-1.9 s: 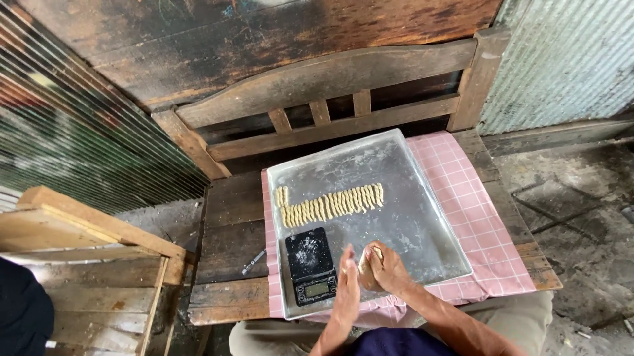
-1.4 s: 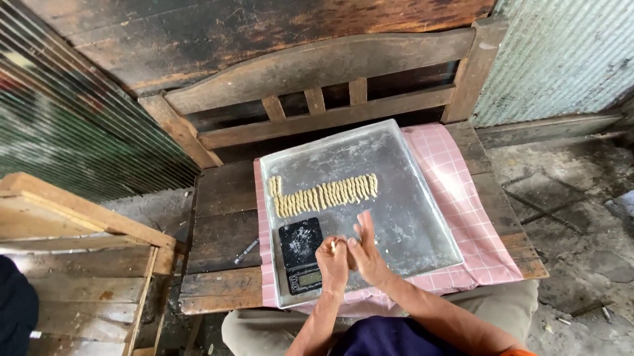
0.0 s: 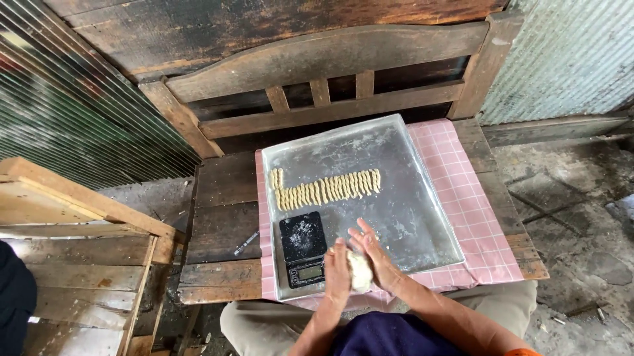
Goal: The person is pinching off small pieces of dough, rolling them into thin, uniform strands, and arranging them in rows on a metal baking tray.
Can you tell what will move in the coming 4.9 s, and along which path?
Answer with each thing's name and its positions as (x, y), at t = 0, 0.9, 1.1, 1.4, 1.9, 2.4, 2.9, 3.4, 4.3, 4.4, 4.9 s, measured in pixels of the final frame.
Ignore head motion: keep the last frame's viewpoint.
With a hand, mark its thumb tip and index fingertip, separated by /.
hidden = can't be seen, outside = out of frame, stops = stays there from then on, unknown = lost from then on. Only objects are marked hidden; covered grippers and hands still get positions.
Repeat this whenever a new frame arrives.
large ball of dough: (359, 271) (349, 254) (368, 263) (363, 256) (351, 255) (364, 254) (349, 236) (346, 248) (345, 237) (352, 244) (364, 257)
left hand: (342, 244)/(352, 251) (351, 237)/(354, 253) (369, 246)/(369, 245) (355, 237)/(351, 217) (353, 246)/(353, 238) (365, 242)/(364, 226) (340, 219)/(354, 218) (341, 229)/(348, 235) (358, 237)/(344, 230) (366, 246)/(350, 236) (361, 239)/(364, 235)
right hand: (367, 239)/(358, 220) (355, 231)/(360, 210) (360, 230)/(351, 222) (361, 234)/(348, 237) (360, 238)/(362, 220) (352, 240)/(358, 210) (352, 250)/(357, 222) (354, 254)/(357, 236) (370, 252)/(368, 247) (378, 243)/(376, 234) (364, 239)/(364, 232)

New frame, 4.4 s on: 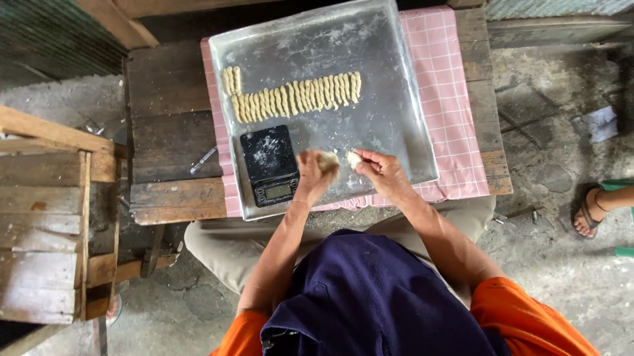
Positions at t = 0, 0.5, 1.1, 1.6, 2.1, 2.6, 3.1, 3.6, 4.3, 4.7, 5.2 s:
large ball of dough: (326, 162) (338, 179) stops
small piece of dough: (354, 159) (341, 156) (351, 148) (331, 166) (262, 160) (264, 155) (324, 175) (271, 153) (273, 154) (321, 171) (325, 174)
left hand: (342, 164)/(325, 153) (337, 159)/(340, 154) (338, 174)/(337, 172) (331, 174)/(328, 166) (259, 152)/(263, 150) (269, 158)/(263, 151) (324, 181)/(325, 173) (275, 154)/(269, 151) (274, 158)/(269, 151) (321, 179)/(322, 174) (324, 173)/(322, 173)
right hand: (357, 164)/(355, 153) (341, 159)/(340, 151) (353, 151)/(353, 141) (334, 171)/(332, 161) (345, 160)/(341, 154) (344, 161)/(340, 157) (326, 175)/(326, 171) (346, 173)/(342, 171) (346, 158)/(343, 156) (321, 174)/(319, 167) (329, 170)/(327, 170)

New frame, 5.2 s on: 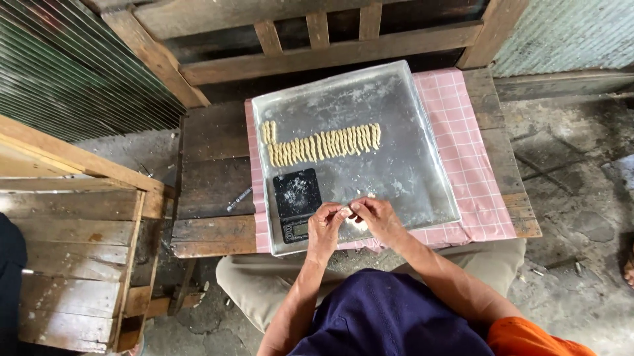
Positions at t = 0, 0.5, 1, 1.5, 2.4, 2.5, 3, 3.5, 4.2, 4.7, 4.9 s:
left hand: (348, 210)/(346, 211) (347, 211)/(346, 215) (352, 211)/(347, 215) (345, 211)/(355, 221) (347, 209)/(351, 218) (347, 211)/(348, 210) (353, 215)/(362, 217) (349, 213)/(349, 210) (345, 211)/(352, 219) (343, 209)/(350, 214) (345, 209)/(348, 215)

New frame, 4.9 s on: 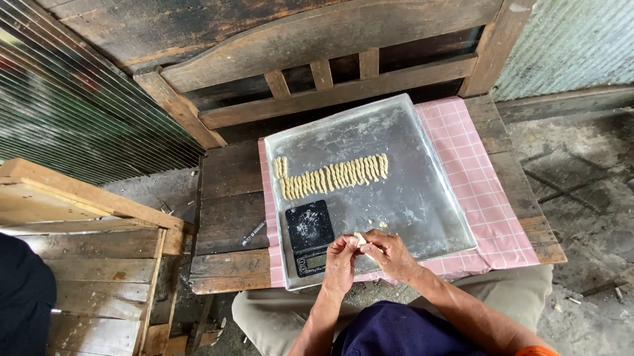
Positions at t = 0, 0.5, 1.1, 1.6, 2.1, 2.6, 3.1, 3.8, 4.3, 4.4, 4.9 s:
small piece of dough: (360, 239) (365, 238) (368, 237) (366, 238) (366, 244) (368, 241) hidden hidden hidden hidden (407, 209)
left hand: (355, 241)/(359, 246) (360, 241)/(365, 240) (367, 242)/(366, 232) (365, 242)/(373, 248) (365, 238)/(373, 249) (365, 241)/(364, 248) (383, 239)/(378, 224) (386, 245)/(382, 226) (398, 264)/(395, 250) (395, 269)/(402, 252) (391, 275)/(388, 265)
right hand: (363, 246)/(356, 240) (366, 241)/(368, 227) (369, 243)/(364, 235) (368, 238)/(363, 239) (371, 246)/(371, 237) (367, 244)/(368, 239) (414, 228)/(405, 213) (384, 176)/(387, 154) (389, 206)/(386, 184) (386, 190)/(387, 170) (402, 194)/(401, 183)

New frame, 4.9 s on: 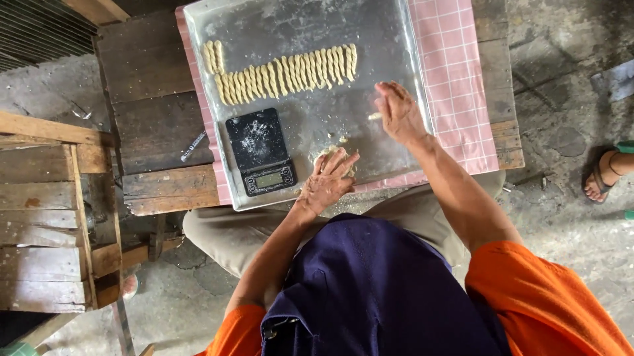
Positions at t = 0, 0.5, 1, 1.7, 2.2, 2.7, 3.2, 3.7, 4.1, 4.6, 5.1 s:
left hand: (355, 188)/(353, 178) (353, 197)/(351, 187) (350, 201)/(351, 190) (353, 201)/(347, 191) (354, 207)/(354, 190) (355, 207)/(351, 190) (355, 206)/(357, 185) (354, 206)/(357, 180) (355, 209)/(353, 191) stops
right hand: (374, 98)/(374, 83) (346, 105)/(350, 75) (349, 105)/(354, 70) (351, 96)/(356, 63) (348, 115)/(353, 81) (351, 138)/(357, 103) (356, 79)/(368, 47) (351, 88)/(362, 53) (338, 131)/(343, 93) (350, 83)/(351, 47) (346, 100)/(346, 65)

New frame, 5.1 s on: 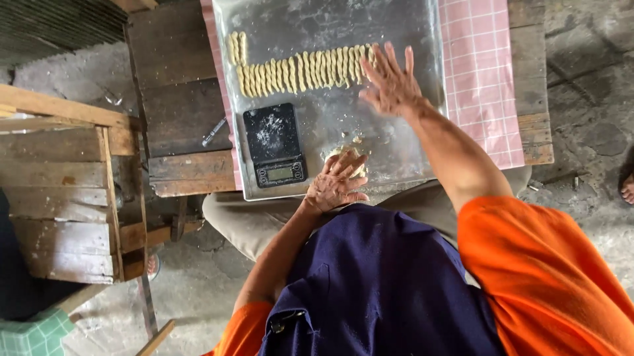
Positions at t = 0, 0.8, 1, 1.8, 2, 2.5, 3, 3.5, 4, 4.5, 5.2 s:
left hand: (367, 201)/(366, 180) (368, 202)/(364, 178) (368, 201)/(365, 177) (366, 199)/(373, 172) (368, 200)/(368, 173) stops
right hand: (361, 89)/(362, 54) (383, 121)/(382, 116) (372, 105)/(371, 86) (346, 124)/(341, 92) (348, 102)/(346, 68) (372, 86)/(370, 70) (382, 122)/(378, 117) (390, 107)/(394, 87) (377, 74)/(388, 46) (374, 97)/(382, 63) (351, 120)/(354, 87)

